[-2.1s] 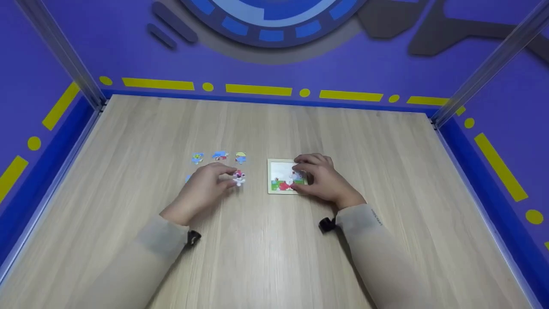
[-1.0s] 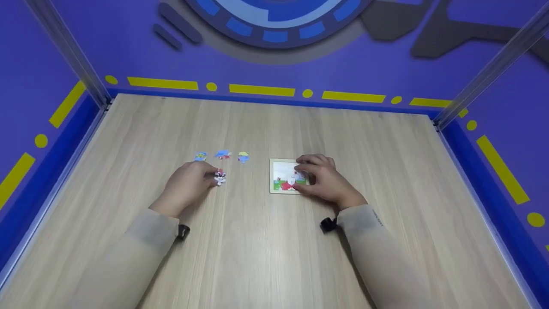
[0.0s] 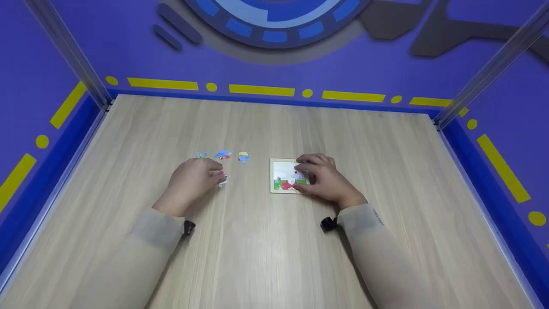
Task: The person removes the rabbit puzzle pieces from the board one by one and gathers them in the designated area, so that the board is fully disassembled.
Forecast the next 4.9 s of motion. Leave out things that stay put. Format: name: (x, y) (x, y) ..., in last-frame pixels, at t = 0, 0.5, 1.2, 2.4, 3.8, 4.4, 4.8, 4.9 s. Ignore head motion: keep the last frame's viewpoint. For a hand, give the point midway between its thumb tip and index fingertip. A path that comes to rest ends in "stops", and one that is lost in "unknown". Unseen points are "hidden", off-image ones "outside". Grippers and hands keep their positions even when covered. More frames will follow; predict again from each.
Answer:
pale blue and white puzzle piece: (299, 176) (299, 176) (299, 176) (300, 175) (299, 174) (284, 166) (255, 168) (249, 172)
left hand: (227, 180) (264, 164) (306, 170) (299, 180) (299, 178) (286, 170) (258, 174) (252, 178)

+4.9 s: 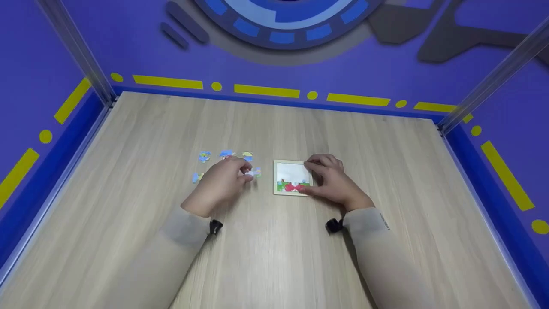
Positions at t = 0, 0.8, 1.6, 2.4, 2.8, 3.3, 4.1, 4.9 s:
pale blue and white puzzle piece: (253, 173) (247, 183) hidden hidden hidden hidden hidden hidden
green corner puzzle piece: (281, 186) (281, 186) (281, 186) (281, 186) (281, 185) (281, 185) (282, 183) (272, 179)
left hand: (255, 179) (248, 186) (263, 177) (286, 180) (286, 187) (287, 189) (286, 188) (276, 183)

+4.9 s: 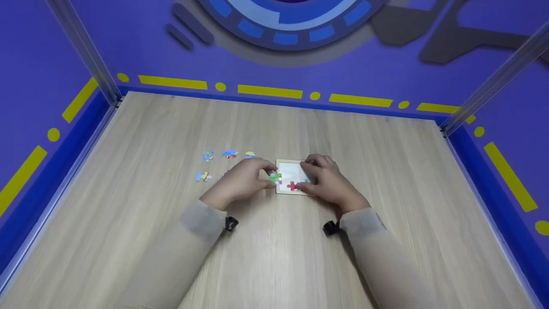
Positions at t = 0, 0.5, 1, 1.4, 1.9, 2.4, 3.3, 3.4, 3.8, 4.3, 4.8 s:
green corner puzzle piece: (274, 178) (235, 185) (204, 195) (198, 198) stops
left hand: (279, 182) (241, 190) (210, 196) (204, 201) (204, 201) (217, 194) (287, 170) (291, 168) (298, 175) (296, 186) (297, 188)

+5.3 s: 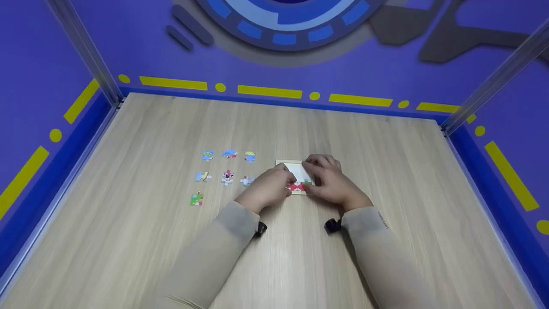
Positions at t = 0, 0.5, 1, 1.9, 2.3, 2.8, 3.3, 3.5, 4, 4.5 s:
red puzzle piece: (294, 186) (294, 186) (294, 187) (295, 185) (296, 186) (295, 186) (292, 185) (283, 188) (245, 196) (226, 201)
left hand: (296, 190) (296, 190) (295, 190) (298, 189) (298, 190) (297, 191) (294, 189) (287, 192) (249, 200) (229, 205)

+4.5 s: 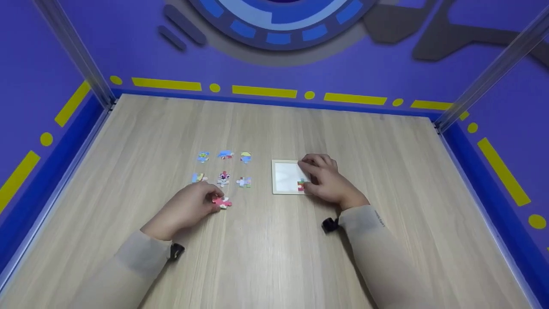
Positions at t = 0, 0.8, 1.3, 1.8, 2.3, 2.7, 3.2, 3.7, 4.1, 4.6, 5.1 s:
left hand: (225, 206) (222, 202) (249, 191) (291, 180) (303, 179) (303, 184) (303, 186) (307, 185) (307, 185) (305, 183) (302, 182)

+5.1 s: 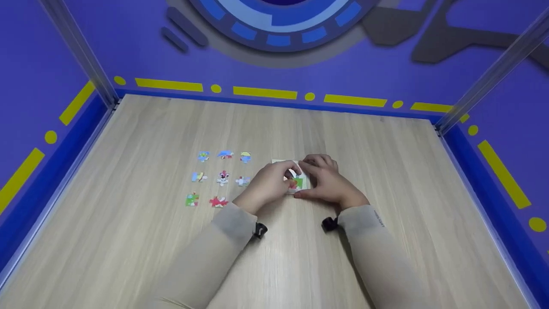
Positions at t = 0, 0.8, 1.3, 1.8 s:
green and red corner puzzle piece: (296, 183) (262, 196) (252, 200) (245, 202)
left hand: (300, 182) (267, 196) (254, 201) (247, 199)

